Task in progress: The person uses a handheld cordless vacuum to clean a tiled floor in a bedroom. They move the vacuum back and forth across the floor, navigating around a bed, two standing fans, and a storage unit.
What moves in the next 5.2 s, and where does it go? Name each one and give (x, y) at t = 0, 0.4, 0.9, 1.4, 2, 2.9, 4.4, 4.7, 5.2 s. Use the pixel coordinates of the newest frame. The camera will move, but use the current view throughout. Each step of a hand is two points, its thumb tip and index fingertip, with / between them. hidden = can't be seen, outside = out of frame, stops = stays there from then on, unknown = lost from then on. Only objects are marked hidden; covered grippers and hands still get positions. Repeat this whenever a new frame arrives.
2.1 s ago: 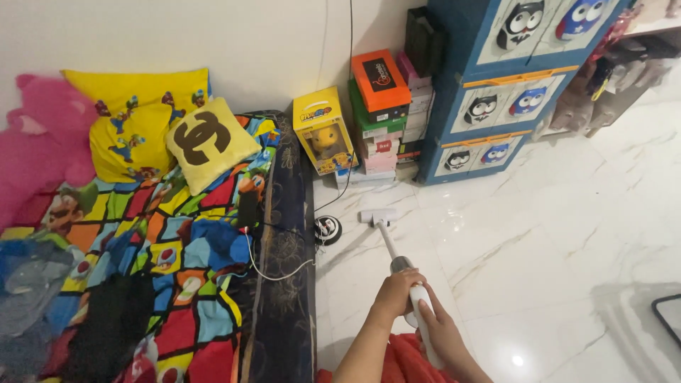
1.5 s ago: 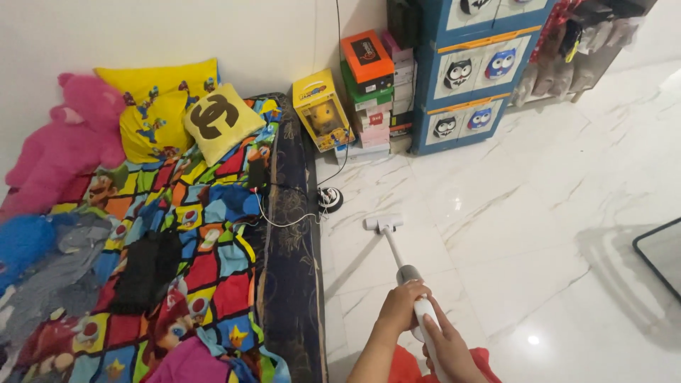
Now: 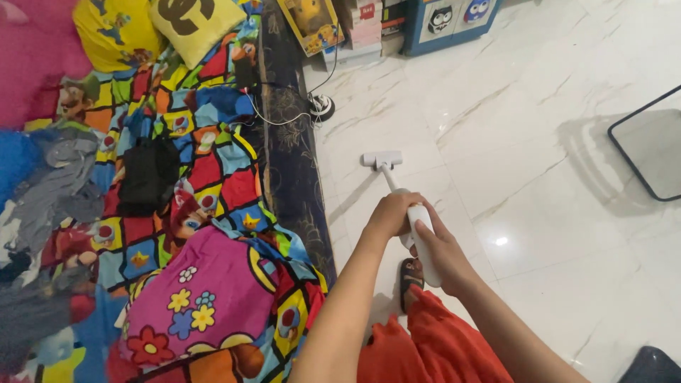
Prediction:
white cordless stick vacuum: (400, 195) (413, 107) (392, 36) outside outside (418, 65) (397, 181) (406, 128) (402, 70)
left hand: (412, 222)/(427, 207) (421, 140)/(434, 126) (405, 69)/(413, 64) (378, 22)/(384, 17) (382, 12)/(389, 10) (435, 98)/(442, 98) (420, 213)/(426, 209) (422, 161)/(428, 160) (414, 105)/(420, 102)
right hand: (418, 220)/(425, 202) (432, 112)/(434, 109) (407, 32)/(408, 31) outside outside (443, 64)/(443, 62) (425, 210)/(423, 194) (434, 143)/(430, 136) (425, 78)/(421, 75)

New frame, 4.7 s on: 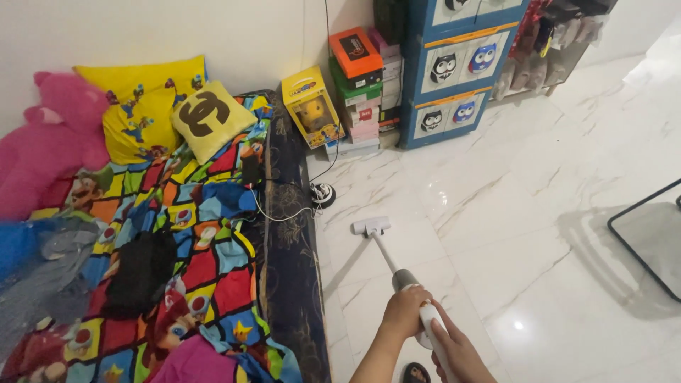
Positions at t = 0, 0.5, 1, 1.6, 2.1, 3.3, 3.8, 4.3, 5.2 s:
white cordless stick vacuum: (402, 279) (397, 212) (363, 145) (347, 113) (367, 135) (410, 339) outside (411, 350) (402, 163)
left hand: (422, 308)/(428, 307) (410, 242)/(416, 239) (378, 171)/(383, 170) (362, 142)/(367, 137) (385, 162)/(388, 158) (436, 364)/(443, 361) outside (424, 379)/(440, 364) (409, 195)/(417, 184)
right hand: (433, 317)/(429, 299) (420, 233)/(416, 223) (376, 148)/(377, 146) (355, 110)/(357, 111) (381, 134)/(381, 133) outside/(440, 368) outside outside/(437, 382) (411, 170)/(416, 167)

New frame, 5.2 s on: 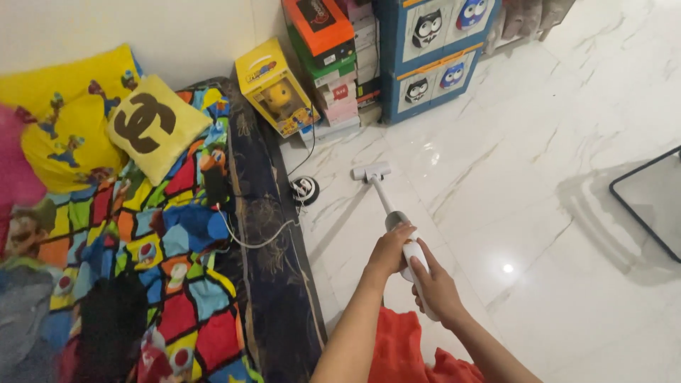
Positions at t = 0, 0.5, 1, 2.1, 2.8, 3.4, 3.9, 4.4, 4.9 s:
white cordless stick vacuum: (396, 220) (362, 143) (365, 139) (468, 369) outside outside (482, 366) (473, 248) (435, 130)
left hand: (406, 249)/(415, 233) (376, 173)/(383, 160) (380, 171)/(388, 157) (475, 365)/(474, 338) outside outside outside/(472, 347) (479, 272)/(467, 249) (442, 159)/(438, 145)
right hand: (412, 261)/(417, 242) (366, 153)/(375, 147) (372, 154)/(376, 168) outside outside outside outside (496, 307)/(501, 277) (444, 163)/(455, 150)

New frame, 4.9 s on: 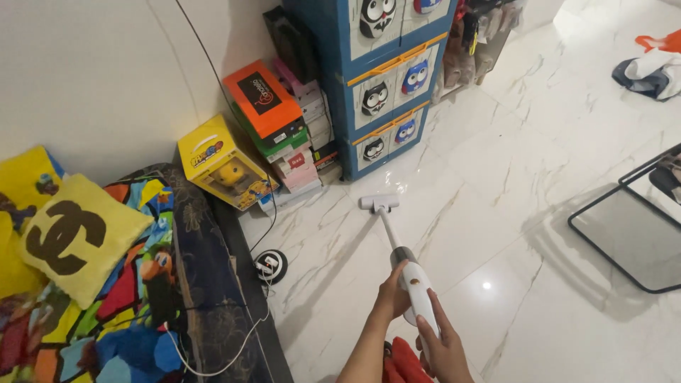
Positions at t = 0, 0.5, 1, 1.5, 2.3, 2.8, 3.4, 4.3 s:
white cordless stick vacuum: (402, 257) (388, 193) (396, 204) (447, 319) outside outside outside (500, 286)
left hand: (417, 288)/(409, 263) (403, 216)/(395, 203) (408, 233)/(400, 214) (462, 339)/(443, 309) outside outside outside (504, 311)/(490, 285)
right hand: (422, 320)/(431, 291) (399, 232)/(410, 216) (409, 245)/(418, 227) outside/(486, 357) outside outside outside (535, 355)/(536, 324)

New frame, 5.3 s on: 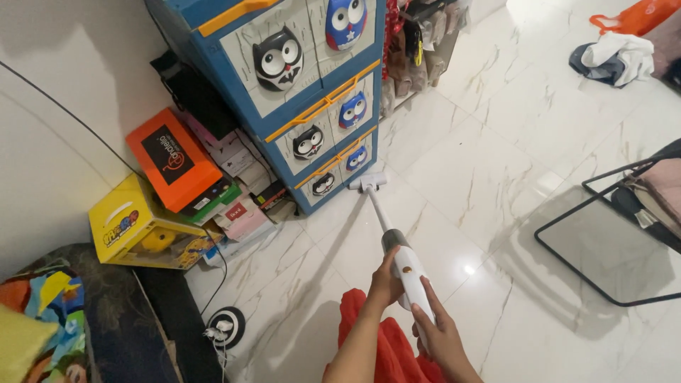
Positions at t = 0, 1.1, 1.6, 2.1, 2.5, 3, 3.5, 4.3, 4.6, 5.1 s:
white cordless stick vacuum: (394, 242) outside outside outside outside outside (497, 353) (400, 228) (403, 239) (442, 341)
left hand: (411, 272)/(399, 247) outside outside outside outside outside (518, 378)/(485, 340) (426, 253)/(411, 234) (432, 264)/(414, 244) (477, 365)/(449, 328)
right hand: (415, 304)/(424, 275) outside outside outside outside outside outside (438, 280)/(440, 255) (445, 296)/(445, 269) outside

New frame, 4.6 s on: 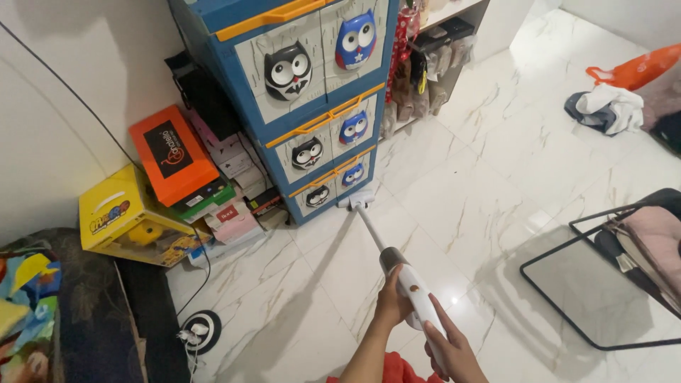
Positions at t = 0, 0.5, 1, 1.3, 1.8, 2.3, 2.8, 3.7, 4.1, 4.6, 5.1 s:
white cordless stick vacuum: (392, 260) (420, 367) outside outside outside outside outside (392, 274) (404, 195) (460, 124) (494, 69)
left hand: (418, 287)/(402, 266) outside/(429, 354) outside outside outside outside outside (399, 303)/(401, 282) (411, 221)/(412, 209) (463, 147)/(457, 139) (500, 92)/(490, 88)
right hand: (427, 320)/(430, 293) outside outside outside outside outside outside (386, 334)/(406, 315) (400, 230)/(418, 222) (468, 137)/(475, 132) (515, 76)/(515, 76)

